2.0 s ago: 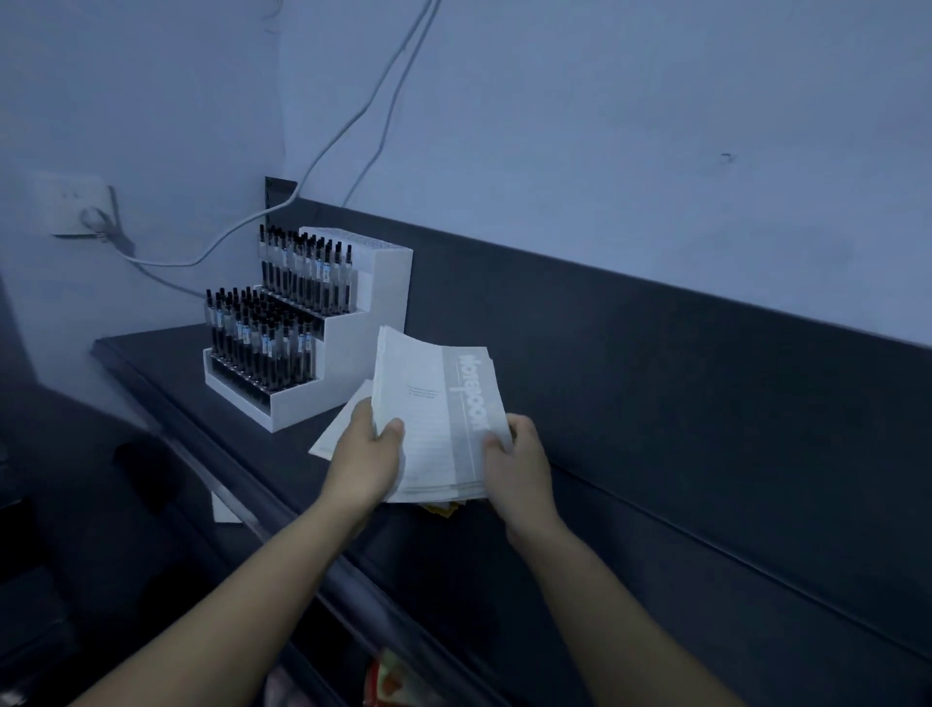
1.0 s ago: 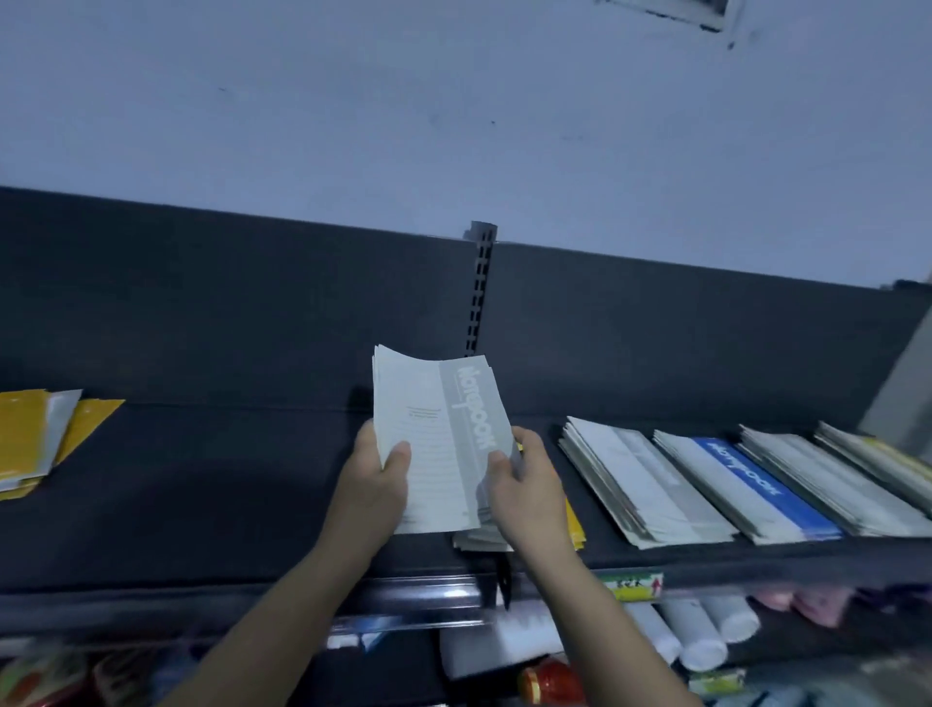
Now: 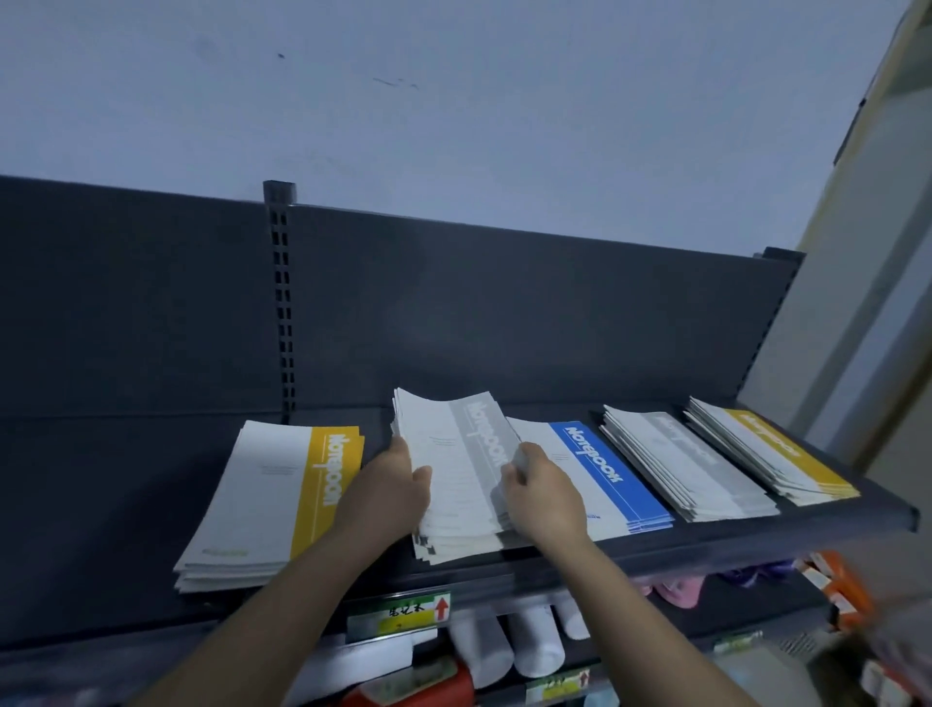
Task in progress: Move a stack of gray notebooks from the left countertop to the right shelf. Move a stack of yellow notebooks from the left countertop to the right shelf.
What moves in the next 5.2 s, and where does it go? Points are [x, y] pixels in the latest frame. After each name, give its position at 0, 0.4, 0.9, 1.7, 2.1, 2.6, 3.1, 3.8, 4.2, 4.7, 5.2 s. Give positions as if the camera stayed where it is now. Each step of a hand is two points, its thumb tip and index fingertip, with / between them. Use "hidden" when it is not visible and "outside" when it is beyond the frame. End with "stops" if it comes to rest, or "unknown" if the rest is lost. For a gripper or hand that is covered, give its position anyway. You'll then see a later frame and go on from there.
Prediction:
stack of gray notebooks: [456, 465] [454, 477] [481, 470] stops
stack of yellow notebooks: outside outside outside outside outside outside outside outside outside [176, 446] [318, 480]
left hand: [420, 458]/[405, 439] [431, 466]/[406, 435] [297, 480]/[271, 452] outside outside outside outside outside outside [0, 458]/[26, 443] [222, 478]/[236, 480]
right hand: [514, 463]/[519, 473] [507, 476]/[512, 478] [383, 455]/[380, 423] outside outside outside outside outside outside [151, 456]/[173, 454] [317, 476]/[329, 482]

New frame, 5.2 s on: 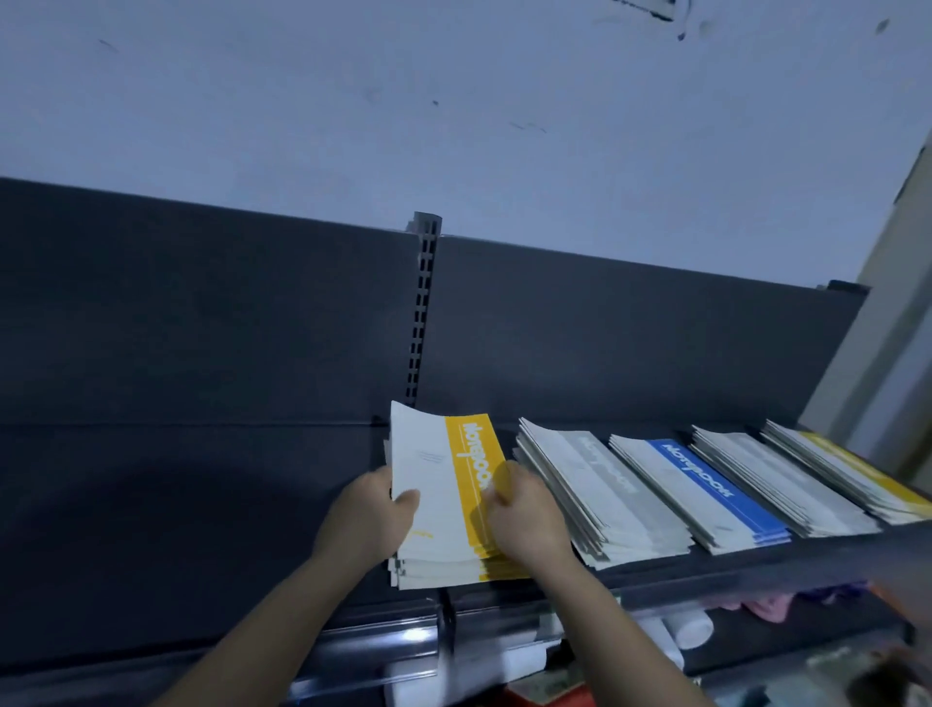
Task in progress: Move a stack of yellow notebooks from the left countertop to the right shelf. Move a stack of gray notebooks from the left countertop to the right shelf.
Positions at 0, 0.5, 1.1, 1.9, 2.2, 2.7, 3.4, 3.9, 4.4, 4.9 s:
thin stack of gray notebooks: outside outside outside outside outside outside outside outside [162, 434] [391, 449]
left hand: [409, 484]/[412, 486] [418, 495]/[400, 516] [98, 545]/[62, 527] outside outside outside outside outside [73, 429]/[100, 387] [352, 440]/[356, 400]
right hand: [489, 484]/[495, 490] [489, 492]/[492, 487] [229, 503]/[231, 464] outside outside outside outside outside [214, 425]/[185, 407] [443, 433]/[428, 416]

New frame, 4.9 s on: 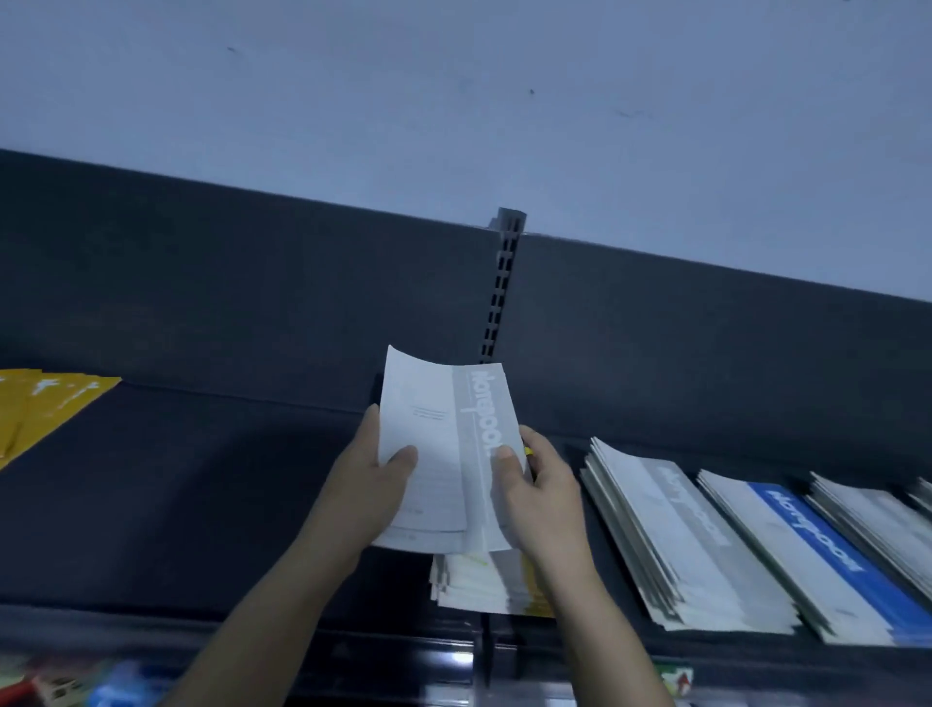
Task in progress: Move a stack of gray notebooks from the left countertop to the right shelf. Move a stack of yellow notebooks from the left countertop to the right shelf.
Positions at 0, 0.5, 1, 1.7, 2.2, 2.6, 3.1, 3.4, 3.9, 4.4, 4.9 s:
thin stack of gray notebooks: [447, 455] [639, 482] [893, 527] outside outside [920, 548] stops
stack of yellow notebooks: [41, 404] [41, 404] [41, 404] [41, 404] [41, 404] [41, 404] [41, 404] [41, 404] [41, 404] [41, 404] outside
left hand: [407, 441]/[416, 400] [603, 465]/[588, 417] [841, 514]/[813, 475] outside/[888, 524] outside/[902, 553] [837, 533]/[797, 518] [583, 597]/[540, 564] [288, 706]/[251, 663] outside outside outside
right hand: [502, 446]/[488, 426] [701, 492]/[689, 479] outside outside outside [887, 525]/[855, 490] [645, 553]/[614, 504] [433, 604]/[411, 538] [128, 588]/[131, 526] outside/[36, 440] outside/[33, 422]

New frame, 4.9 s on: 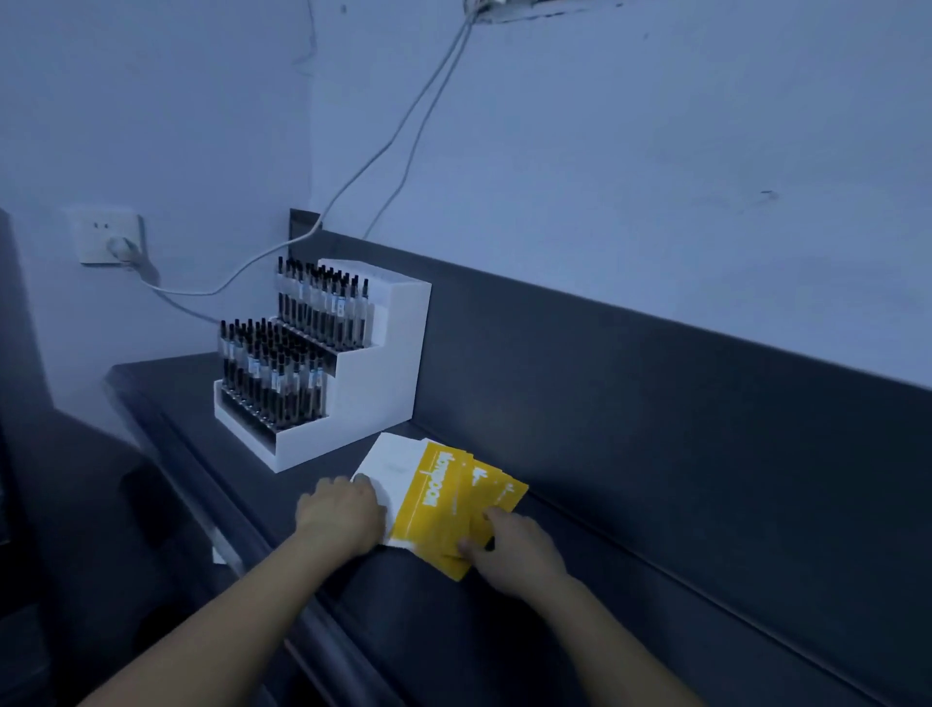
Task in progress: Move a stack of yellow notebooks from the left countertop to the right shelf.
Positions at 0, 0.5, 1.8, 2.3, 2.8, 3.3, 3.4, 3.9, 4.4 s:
stack of yellow notebooks: [434, 500] [438, 506] [726, 579] outside outside outside outside outside outside
left hand: [379, 500]/[357, 482] [419, 499]/[390, 466] [704, 562]/[695, 505] outside outside outside outside outside outside
right hand: [458, 538]/[483, 522] [458, 492]/[481, 472] [835, 666]/[844, 602] outside outside outside outside outside outside

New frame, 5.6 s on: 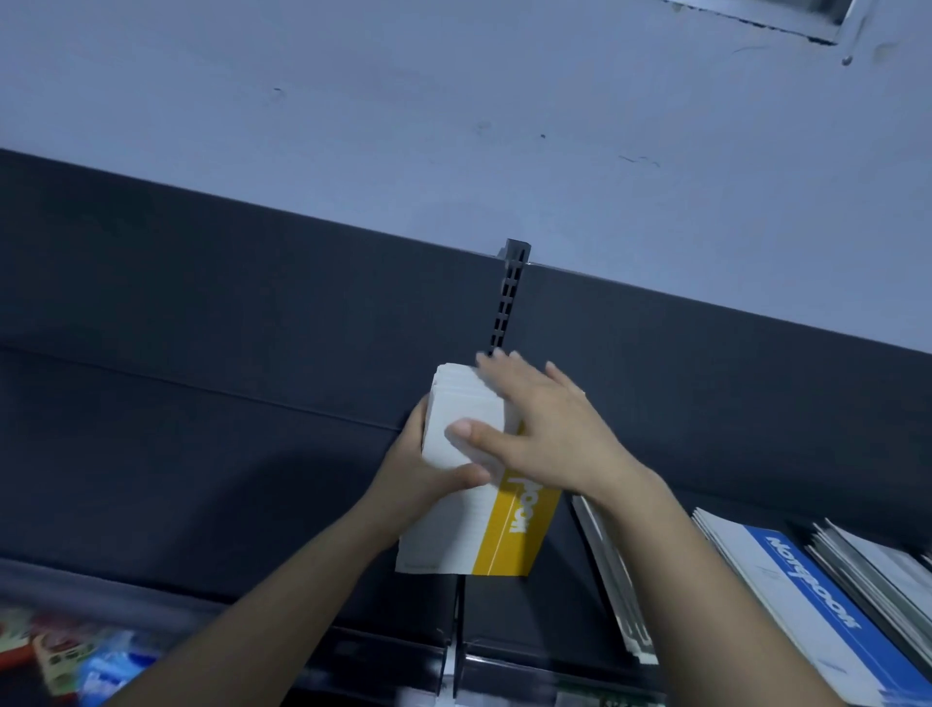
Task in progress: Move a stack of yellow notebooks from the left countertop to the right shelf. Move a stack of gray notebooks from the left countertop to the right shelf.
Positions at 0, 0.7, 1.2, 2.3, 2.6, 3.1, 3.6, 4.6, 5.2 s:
stack of gray notebooks: [615, 576] [615, 576] [615, 576] [615, 576] [615, 576] [615, 576] [615, 576] [708, 562] [764, 530]
stack of yellow notebooks: [481, 474] [489, 468] [493, 469] [464, 521] [453, 528] [453, 529] [447, 522] stops
left hand: [496, 478]/[470, 399] [492, 459]/[460, 402] [481, 515]/[464, 444] [445, 491]/[437, 504] [433, 499]/[412, 496] [435, 501]/[406, 472] [589, 510]/[552, 481] [650, 541]/[618, 530] [733, 534]/[656, 466]
right hand: [456, 416]/[480, 339] [548, 395]/[532, 411] [515, 465]/[533, 444] [487, 494]/[503, 539] [475, 503]/[504, 537] [481, 496]/[524, 505] [631, 500]/[659, 491] [688, 556]/[712, 534] [694, 525]/[723, 476]

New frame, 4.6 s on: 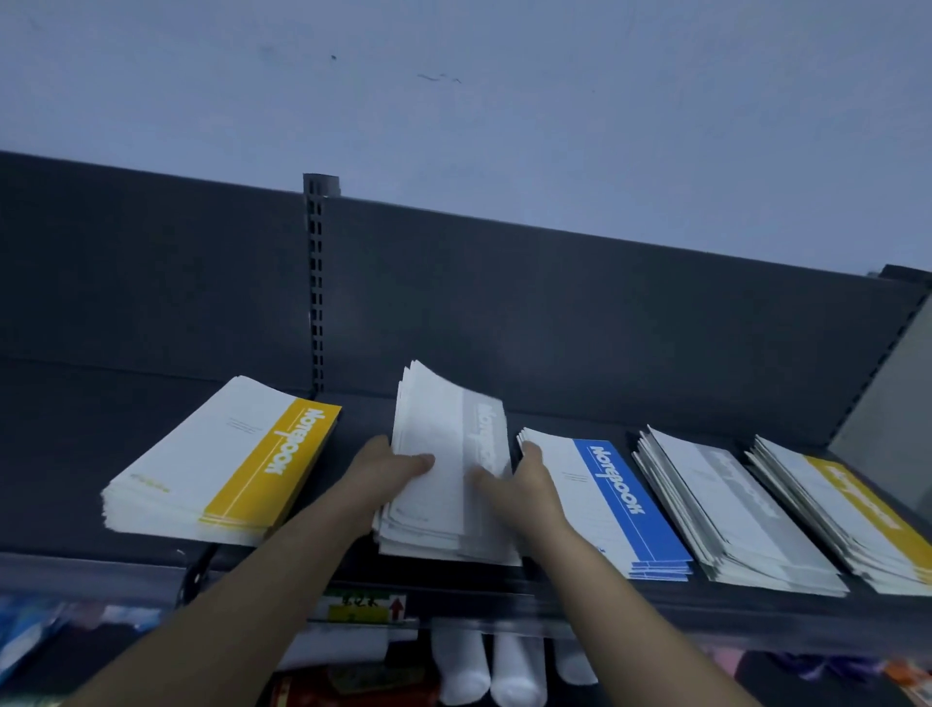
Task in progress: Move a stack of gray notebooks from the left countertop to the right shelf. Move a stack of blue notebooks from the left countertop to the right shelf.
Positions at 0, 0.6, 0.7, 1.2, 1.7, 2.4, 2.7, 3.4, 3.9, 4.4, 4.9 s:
stack of gray notebooks: [450, 464] [445, 420] [442, 418] [430, 424] [446, 418] [448, 417] [450, 417] [408, 475] [398, 481] stops
left hand: [434, 456]/[419, 451] [445, 432]/[424, 383] [449, 429]/[429, 377] [441, 434]/[423, 370] [454, 408]/[421, 351] [438, 449]/[411, 385] [429, 457]/[414, 406] [387, 462]/[376, 460] [385, 470]/[351, 449] [484, 458]/[456, 419] [577, 480]/[560, 476]
right hand: [468, 466]/[511, 447] [440, 431]/[495, 387] [446, 427]/[496, 386] [404, 371]/[444, 301] [445, 388]/[483, 361] [442, 428]/[479, 408] [450, 456]/[481, 426] [421, 472]/[443, 481] [413, 478]/[457, 479] [518, 447]/[553, 438] [591, 494]/[610, 473]

